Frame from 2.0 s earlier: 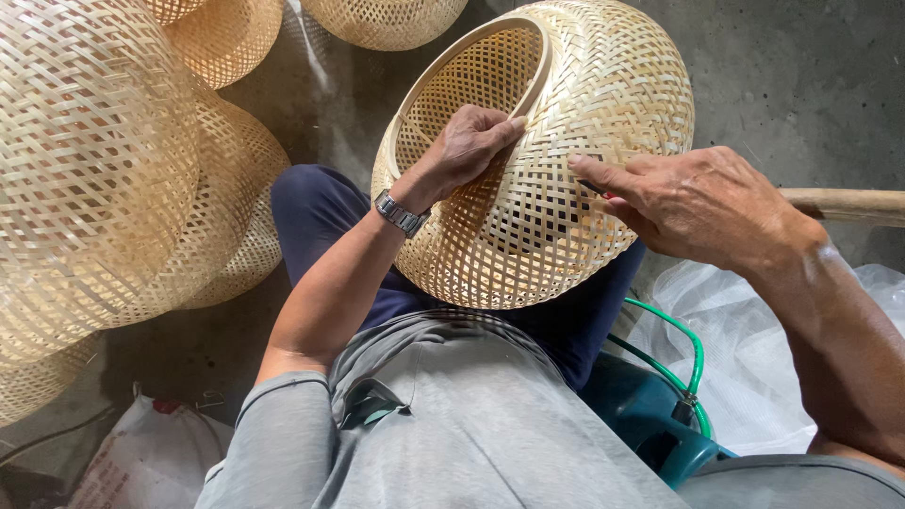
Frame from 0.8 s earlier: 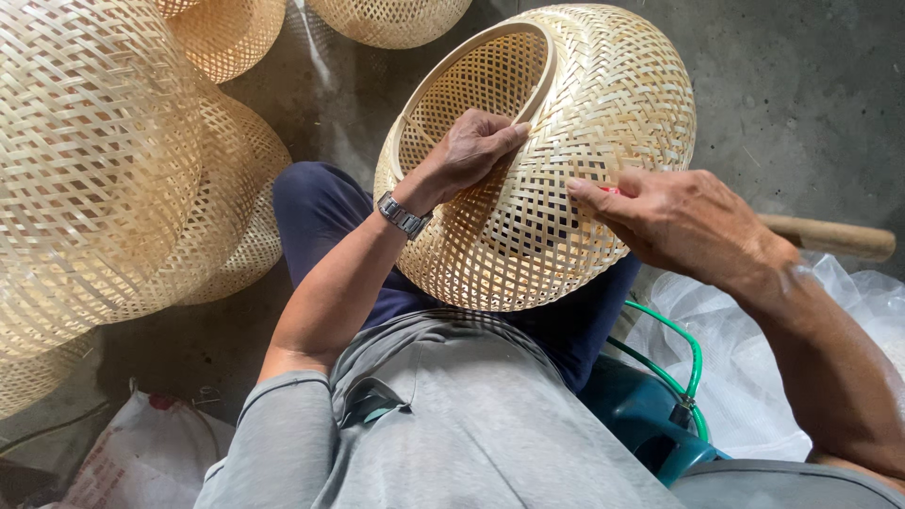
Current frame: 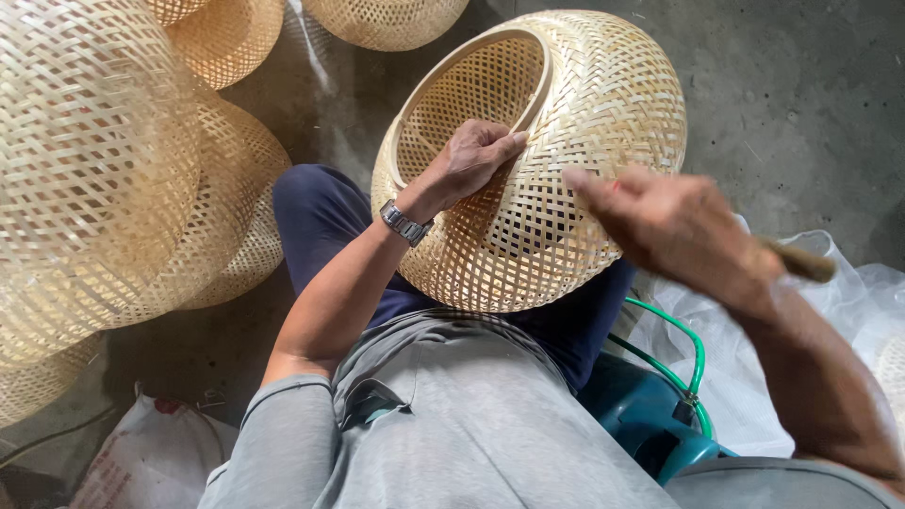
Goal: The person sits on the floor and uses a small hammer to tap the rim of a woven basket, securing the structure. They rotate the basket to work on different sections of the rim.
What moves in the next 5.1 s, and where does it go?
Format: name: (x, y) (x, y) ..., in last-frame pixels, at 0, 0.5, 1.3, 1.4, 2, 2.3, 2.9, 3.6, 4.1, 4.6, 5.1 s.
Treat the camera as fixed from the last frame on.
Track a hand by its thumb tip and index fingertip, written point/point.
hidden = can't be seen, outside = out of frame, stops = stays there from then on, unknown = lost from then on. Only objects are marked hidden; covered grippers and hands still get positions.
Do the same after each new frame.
woven bamboo basket: (530, 158) (533, 158) (532, 159) (532, 159) (530, 160) (528, 158) (530, 158) (528, 157) (530, 138) (508, 130) (505, 129)
wooden-handled blade tool with red band: (781, 256) (803, 224) (804, 250) (830, 246) (802, 249) (788, 253) (800, 245) (775, 300) (649, 323) (614, 317) (599, 312)
left hand: (525, 134)/(509, 170) (530, 141)/(509, 176) (531, 144)/(515, 178) (530, 142)/(517, 177) (531, 143)/(511, 178) (530, 142)/(510, 178) (528, 143)/(512, 177) (527, 141)/(510, 176) (519, 136)/(516, 170) (523, 159)/(533, 178) (524, 160)/(537, 173)
right hand: (595, 212)/(564, 176) (607, 212)/(583, 164) (628, 165)/(607, 120) (624, 185)/(602, 142) (595, 226)/(580, 189) (598, 225)/(565, 194) (607, 234)/(581, 188) (585, 247)/(556, 211) (596, 214)/(614, 160) (590, 195)/(625, 148) (584, 186)/(621, 144)

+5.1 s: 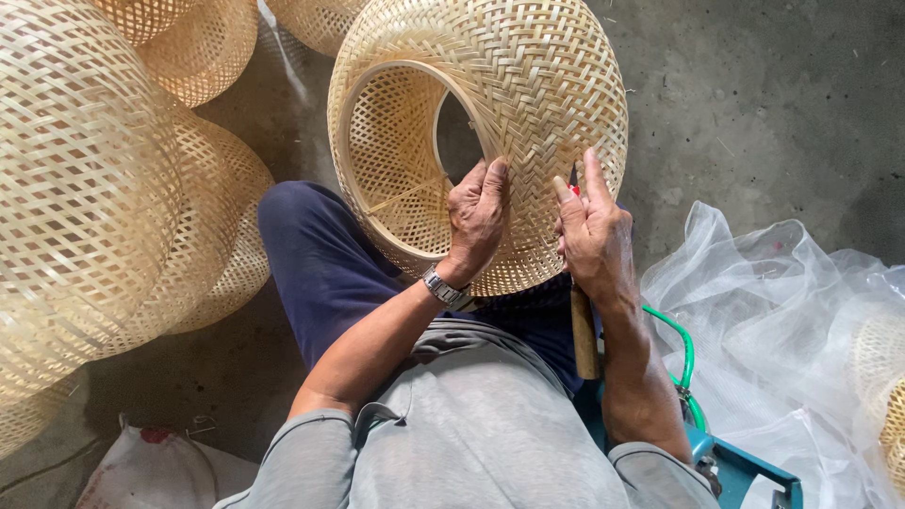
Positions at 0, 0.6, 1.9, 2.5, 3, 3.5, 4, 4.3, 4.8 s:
woven bamboo basket: (478, 137) (478, 137) (458, 144) (448, 153) stops
wooden-handled blade tool with red band: (581, 311) (587, 321) (627, 271) (601, 275) (586, 270) (603, 279) (646, 289) (651, 287) (629, 288)
left hand: (499, 166)/(513, 178) (492, 154)/(494, 179) (387, 147)/(418, 160) (344, 132)/(375, 137) (349, 125)/(373, 122) (347, 107)/(371, 103) (345, 107)/(370, 108) stops
right hand: (558, 189)/(592, 146) (574, 191)/(589, 164) (570, 203)/(568, 162) (542, 243)/(555, 182) (532, 261)/(545, 208) (562, 241)/(568, 205) (530, 213)/(554, 153) (526, 209)/(548, 146) (520, 215)/(521, 170)

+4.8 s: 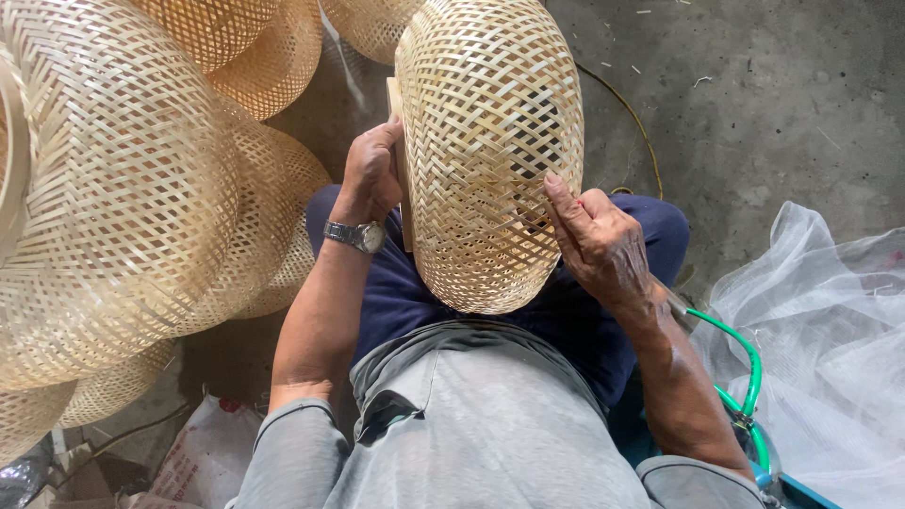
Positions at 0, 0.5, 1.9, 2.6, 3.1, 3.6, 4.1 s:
woven bamboo basket: (488, 151) (495, 152) (487, 146) (485, 146) (480, 152) (461, 148) (465, 147)
wooden-handled blade tool with red band: (667, 297) (737, 234) (671, 294) (644, 230) (623, 259) (634, 268) (679, 286)
left hand: (395, 118)/(419, 121) (404, 119)/(425, 121) (406, 114)/(421, 117) (408, 118)/(421, 117) (389, 126)/(410, 123) (365, 119)/(392, 112) (365, 117)/(392, 124)
right hand: (552, 216)/(548, 172) (602, 202)/(552, 174) (554, 213)/(544, 170) (617, 197)/(637, 148) (578, 226)/(605, 176) (544, 223)/(573, 151) (536, 213)/(535, 155)

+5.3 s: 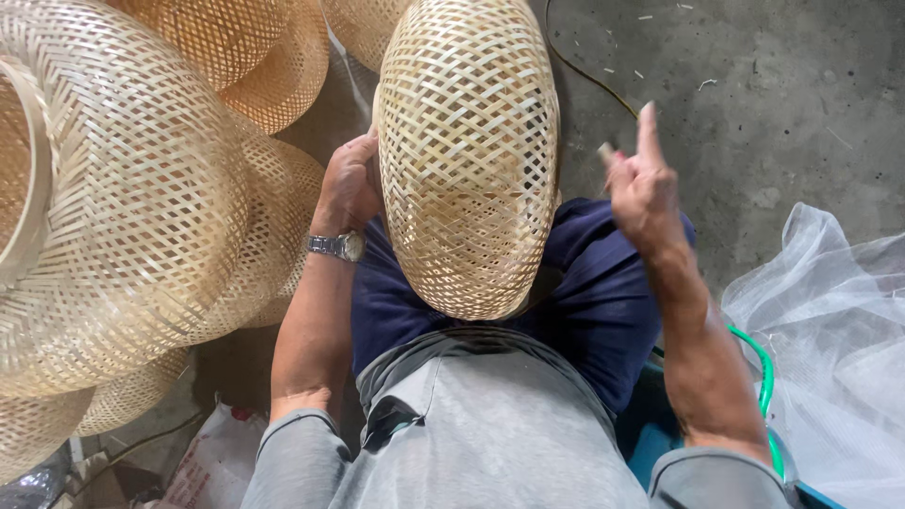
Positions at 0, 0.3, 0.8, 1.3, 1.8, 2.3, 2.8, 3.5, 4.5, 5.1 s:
woven bamboo basket: (468, 151) (464, 151) (470, 152) (470, 151) (473, 151) (479, 138) (494, 150) (477, 161) (472, 135) (461, 139)
wooden-handled blade tool with red band: (639, 212) (623, 247) (622, 248) (619, 245) (632, 263) (615, 255) (630, 258) (611, 295) (614, 314) (602, 271)
left hand: (374, 132)/(395, 131) (369, 132)/(392, 132) (373, 131)/(397, 134) (374, 131)/(398, 133) (375, 132)/(401, 131) (411, 149)/(428, 160) (432, 175)/(455, 164) (388, 171)/(414, 171) (377, 153)/(409, 149) (402, 180)/(427, 171)
right hand: (611, 153)/(644, 107) (558, 216)/(561, 157) (550, 217)/(541, 172) (551, 212)/(543, 173) (621, 155)/(625, 133) (611, 152)/(588, 163) (622, 158)/(607, 199) (583, 209)/(568, 206) (581, 238)/(573, 228) (553, 222)/(576, 183)

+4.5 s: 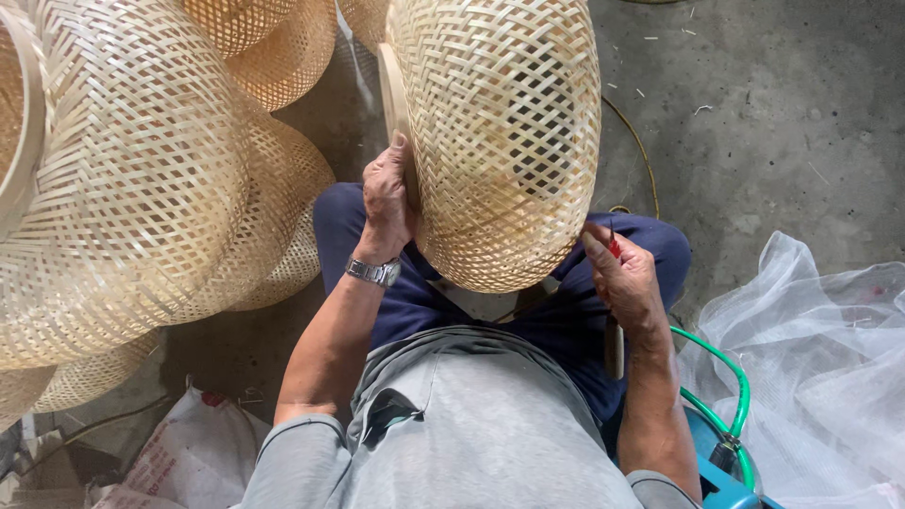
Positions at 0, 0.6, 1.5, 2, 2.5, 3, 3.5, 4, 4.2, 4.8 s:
woven bamboo basket: (492, 130) (483, 133) (506, 160) (506, 162) (505, 161) (506, 163) (508, 159) stops
wooden-handled blade tool with red band: (614, 320) (613, 277) (599, 333) (589, 341) (578, 339) (601, 334) (664, 299) (638, 346) (619, 340) (635, 325)
left hand: (393, 137)/(425, 137) (416, 168)/(441, 162) (450, 185)/(477, 181) (450, 186)/(476, 182) (456, 187)/(481, 183) (461, 191)/(485, 190) (465, 185)/(492, 181) (464, 182)/(490, 181) (466, 184)/(492, 177) (472, 184)/(496, 180)
right hand: (590, 243)/(580, 232) (568, 224)/(595, 188) (593, 238)/(622, 192) (555, 228)/(602, 177) (554, 220)/(580, 183) (575, 215)/(593, 180) (705, 175)/(748, 137) (585, 235)/(624, 178) (567, 240)/(602, 177) (544, 211)/(581, 146)

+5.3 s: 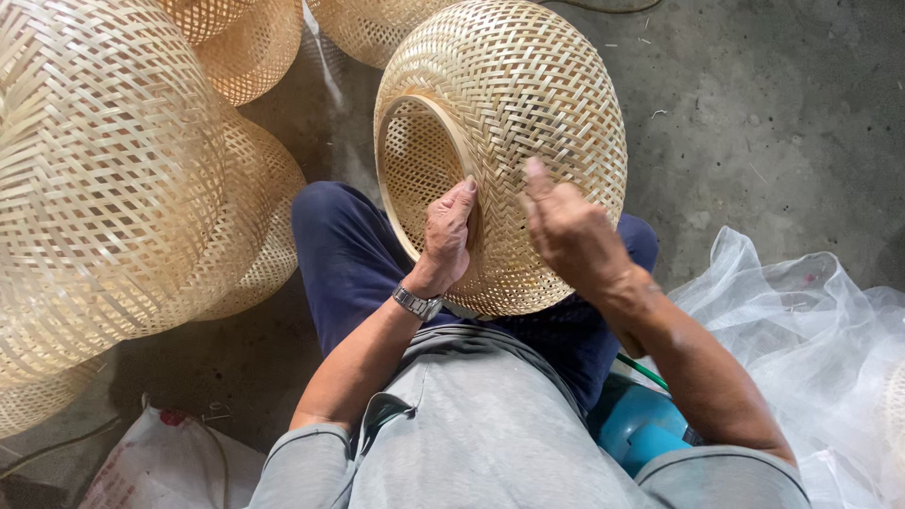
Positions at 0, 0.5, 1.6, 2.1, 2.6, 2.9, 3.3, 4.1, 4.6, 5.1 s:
woven bamboo basket: (501, 156) (498, 153) (484, 156) (484, 158) (492, 149) (500, 163) (508, 162) (542, 147) (518, 125) (490, 125)
wooden-handled blade tool with red band: (619, 325) (676, 262) (639, 281) (631, 269) (616, 248) (609, 261) (610, 274) (600, 300) (611, 303) (579, 330)
left hand: (465, 185)/(489, 184) (457, 174)/(476, 161) (396, 154)/(421, 151) (391, 158)/(415, 155) (425, 174)/(447, 177) (428, 201)/(450, 200) (439, 204)/(452, 179) (437, 116)/(478, 122) (459, 118)/(481, 146) (467, 173)/(473, 203)
right hand: (523, 206)/(526, 159) (695, 139)/(749, 96) (608, 171)/(611, 149) (606, 159)/(586, 174) (609, 138)/(591, 171) (612, 154)/(575, 169) (618, 163)/(586, 166) (646, 194)/(622, 181) (629, 211)/(617, 219) (592, 246)/(579, 247)

